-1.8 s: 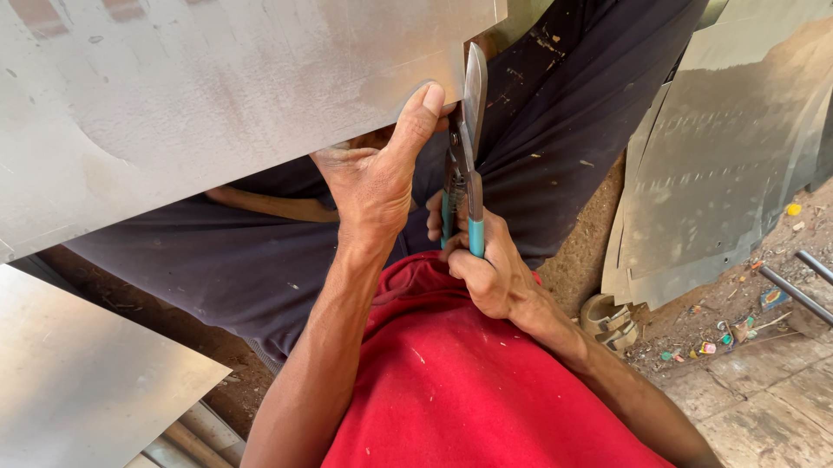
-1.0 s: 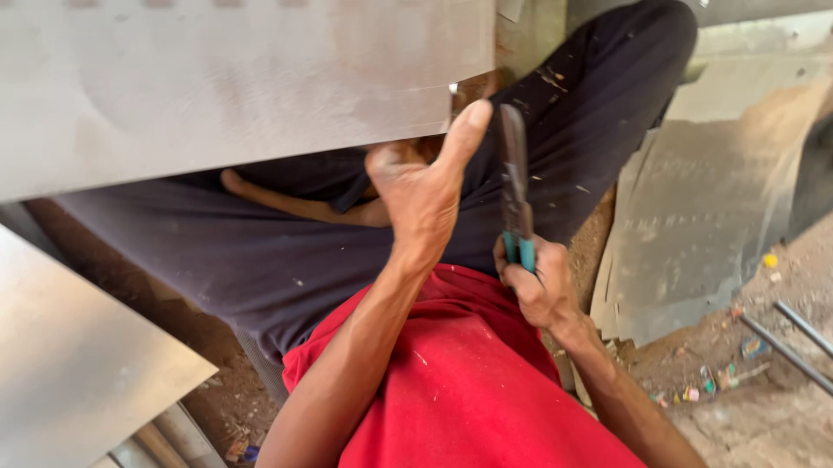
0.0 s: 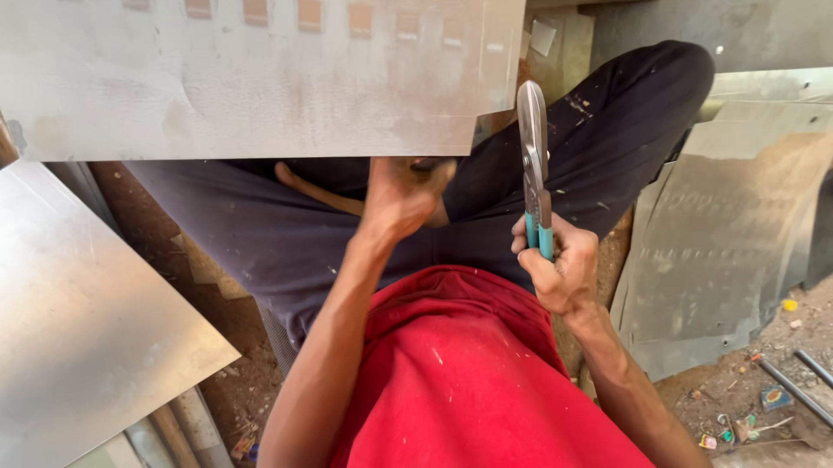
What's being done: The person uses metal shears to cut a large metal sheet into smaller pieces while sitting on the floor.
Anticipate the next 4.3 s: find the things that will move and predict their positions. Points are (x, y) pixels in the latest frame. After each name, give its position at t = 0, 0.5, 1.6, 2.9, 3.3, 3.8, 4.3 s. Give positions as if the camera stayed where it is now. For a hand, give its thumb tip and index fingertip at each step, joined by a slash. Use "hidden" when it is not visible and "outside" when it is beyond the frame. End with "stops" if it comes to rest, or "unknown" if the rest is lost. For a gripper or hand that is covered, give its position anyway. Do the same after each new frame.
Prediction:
metal shears with teal handles: (535, 175) (490, 201) (449, 178) (509, 169) (520, 190) (603, 173) (558, 180)
large metal sheet with square marks: (254, 73) (449, 16) (487, 26) (305, 66) (282, 53) (257, 50) hidden
left hand: (451, 162)/(437, 154) (325, 119)/(338, 119) (356, 96)/(365, 99) (488, 103)/(484, 93) (508, 100)/(486, 91) (547, 94)/(516, 71) unknown
right hand: (529, 253)/(520, 238) (495, 271)/(479, 258) (464, 251)/(459, 250) (494, 246)/(484, 236) (532, 254)/(528, 244) (552, 242)/(543, 233) (529, 250)/(517, 242)

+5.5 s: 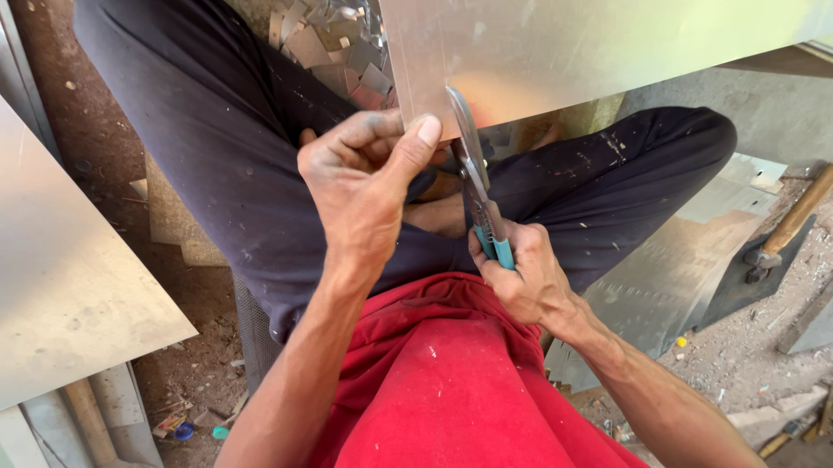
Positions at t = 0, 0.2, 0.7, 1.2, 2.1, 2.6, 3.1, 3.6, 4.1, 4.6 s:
metal shears with teal handles: (476, 182) (476, 182) (553, 222) (539, 205) (559, 223) (517, 210) (487, 180) (490, 186) (559, 216) (557, 187)
large metal sheet with square marks: (579, 49) (587, 55) (356, 57) (398, 53) (344, 38) (578, 44) (602, 54) (602, 63) (412, 34) (420, 51)
left hand: (427, 119)/(423, 118) (408, 16)/(394, 85) (518, 134)/(507, 133) (553, 139)/(545, 123) (571, 147)/(541, 119) (371, 118)/(386, 114) (447, 122)/(445, 111) (443, 69)/(429, 99) (561, 114)/(551, 113) (574, 123)/(567, 110)
right hand: (489, 260)/(479, 253) (489, 261)/(481, 254) (538, 301)/(509, 254) (520, 292)/(499, 238) (536, 282)/(529, 273) (520, 284)/(502, 270) (497, 278)/(466, 233) (499, 264)/(493, 260) (536, 294)/(513, 247) (530, 270)/(515, 236)

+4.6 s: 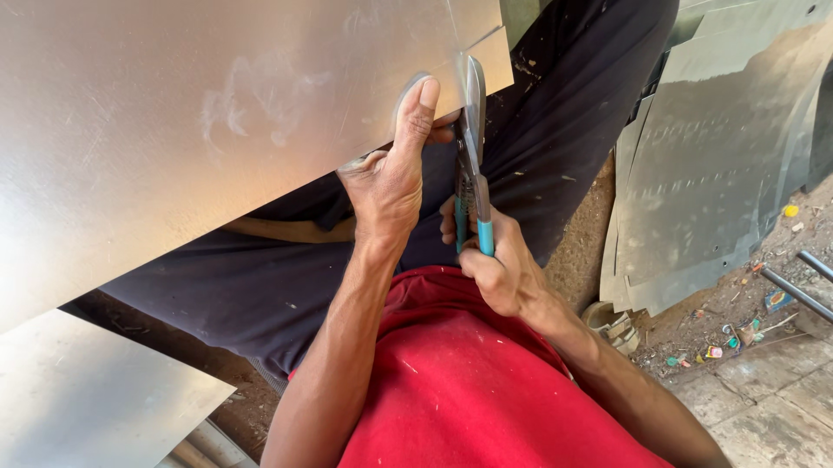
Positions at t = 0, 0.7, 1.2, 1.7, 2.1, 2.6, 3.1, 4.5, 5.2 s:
metal shears with teal handles: (472, 159) (492, 190) (494, 156) (434, 192) (420, 191) (352, 193) (382, 205) (362, 191) (471, 173)
large metal sheet with square marks: (221, 110) (153, 121) outside hidden hidden hidden hidden hidden hidden
large metal sheet with pale blue stripe: hidden hidden hidden outside outside (272, 10) (258, 41) (289, 56) (219, 94)
left hand: (428, 99)/(425, 83) (429, 109)/(380, 88) (155, 217)/(136, 181) outside (127, 147)/(141, 130) (218, 181)/(212, 157) (206, 180)/(195, 152) (106, 89)/(174, 150) (425, 109)/(421, 94)
right hand: (470, 257)/(450, 224) (498, 262)/(492, 256) (508, 237)/(495, 231) (470, 261)/(460, 253) (455, 259)/(440, 259) (397, 288)/(361, 243) (420, 287)/(383, 233) (406, 263)/(402, 258) (473, 275)/(444, 219)

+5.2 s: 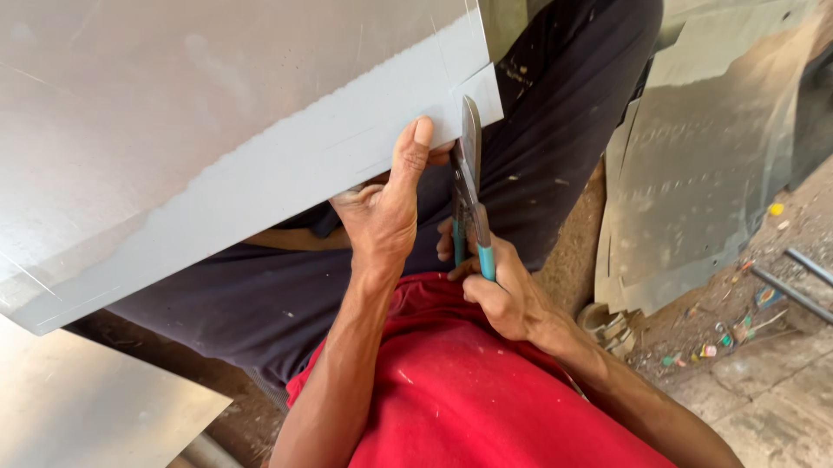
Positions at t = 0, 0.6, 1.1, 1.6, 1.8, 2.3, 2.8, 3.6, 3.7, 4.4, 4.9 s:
metal shears with teal handles: (469, 189) (469, 185) (503, 175) (536, 157) (596, 179) (384, 218) (367, 204) (474, 196) (465, 197) (459, 170) (480, 184)
large metal sheet with pale blue stripe: (221, 120) (201, 131) (194, 147) (217, 118) (232, 109) (290, 79) (276, 85) (155, 158) (174, 147) (175, 135) (117, 163)
left hand: (424, 129)/(419, 115) (394, 123)/(383, 117) (378, 169)/(353, 150) (38, 261)/(73, 268) (77, 241)/(107, 240) (234, 201)/(240, 187) (226, 202)/(232, 183) (365, 124)/(374, 115) (394, 114)/(388, 101) (384, 119)/(379, 110) (378, 190)/(337, 157)
right hand: (473, 289)/(443, 233) (475, 253)/(480, 246) (516, 245)/(505, 239) (532, 246)/(520, 237) (544, 249)/(532, 233) (434, 314)/(385, 269) (412, 287)/(397, 270) (476, 293)/(446, 245) (470, 284)/(440, 234) (479, 229)/(464, 234) (502, 248)/(497, 240)

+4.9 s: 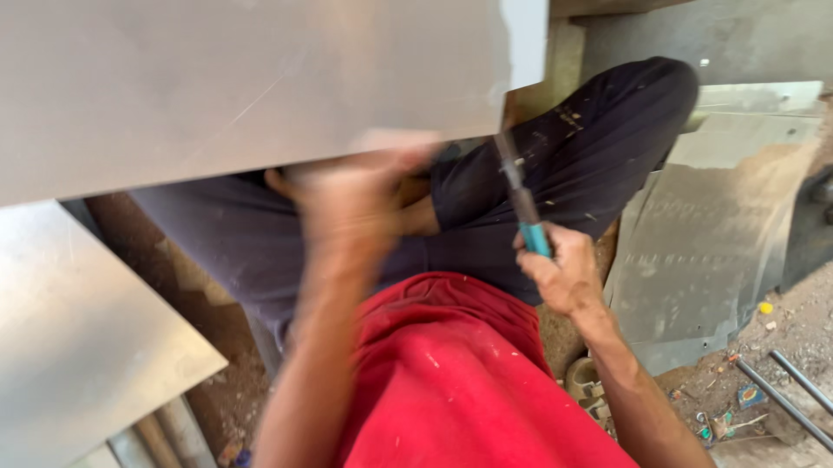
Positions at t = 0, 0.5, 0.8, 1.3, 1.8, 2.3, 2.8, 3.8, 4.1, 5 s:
metal shears with teal handles: (521, 198) (426, 205) (383, 192) (380, 181) (434, 196) (498, 184) (501, 176) (419, 194) (400, 179) (502, 204)
large metal sheet with pale blue stripe: (260, 81) (364, 43) (385, 39) (365, 41) (325, 70) (315, 94) (315, 88) (399, 46) (394, 42) (315, 56)
left hand: (459, 161)/(427, 129) (267, 138)/(279, 140) (272, 141)/(279, 129) (272, 140)/(275, 128) (272, 77)/(317, 120) (473, 114)/(474, 106) (472, 109)/(467, 101) (297, 135)/(304, 121) (300, 132)/(308, 124) (378, 109)/(382, 166)
right hand: (528, 258)/(524, 252) (455, 284)/(438, 272) (410, 279)/(384, 237) (405, 262)/(398, 257) (481, 265)/(458, 255) (488, 270)/(467, 226) (484, 259)/(489, 249) (449, 288)/(420, 253) (423, 275)/(396, 237) (506, 282)/(485, 237)

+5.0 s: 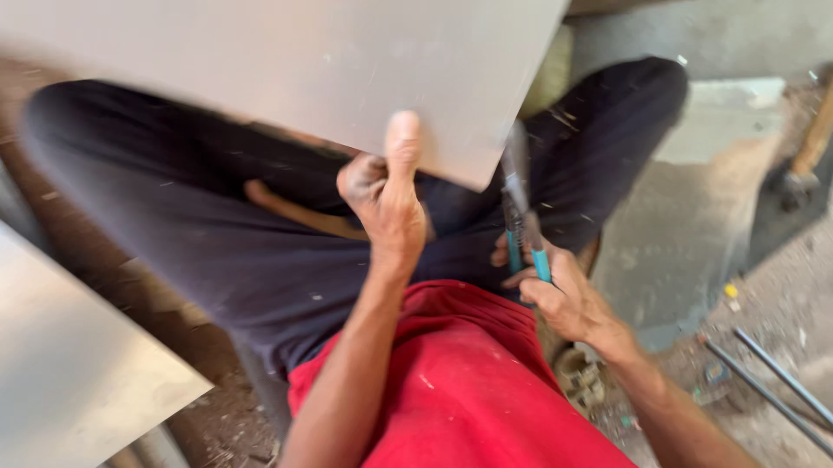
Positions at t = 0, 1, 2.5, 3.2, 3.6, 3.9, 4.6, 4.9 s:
metal shears with teal handles: (519, 208) (537, 176) (493, 177) (432, 182) (424, 173) (426, 181) (501, 170) (499, 165)
large pale metal sheet with square marks: hidden hidden outside outside (459, 10) (477, 21) (310, 75) (307, 76)
left hand: (406, 118)/(407, 176) (514, 109)/(504, 98) (329, 59)/(269, 22) (342, 120)/(344, 105) (341, 121)/(339, 108) (312, 25)/(321, 93) (484, 98)/(475, 91) (480, 98)/(473, 89)
right hand: (528, 286)/(501, 241) (527, 239)/(532, 229) (503, 246)/(492, 243) (458, 280)/(422, 236) (452, 259)/(441, 252) (455, 263)/(449, 262) (499, 265)/(470, 212) (498, 256)/(484, 237)

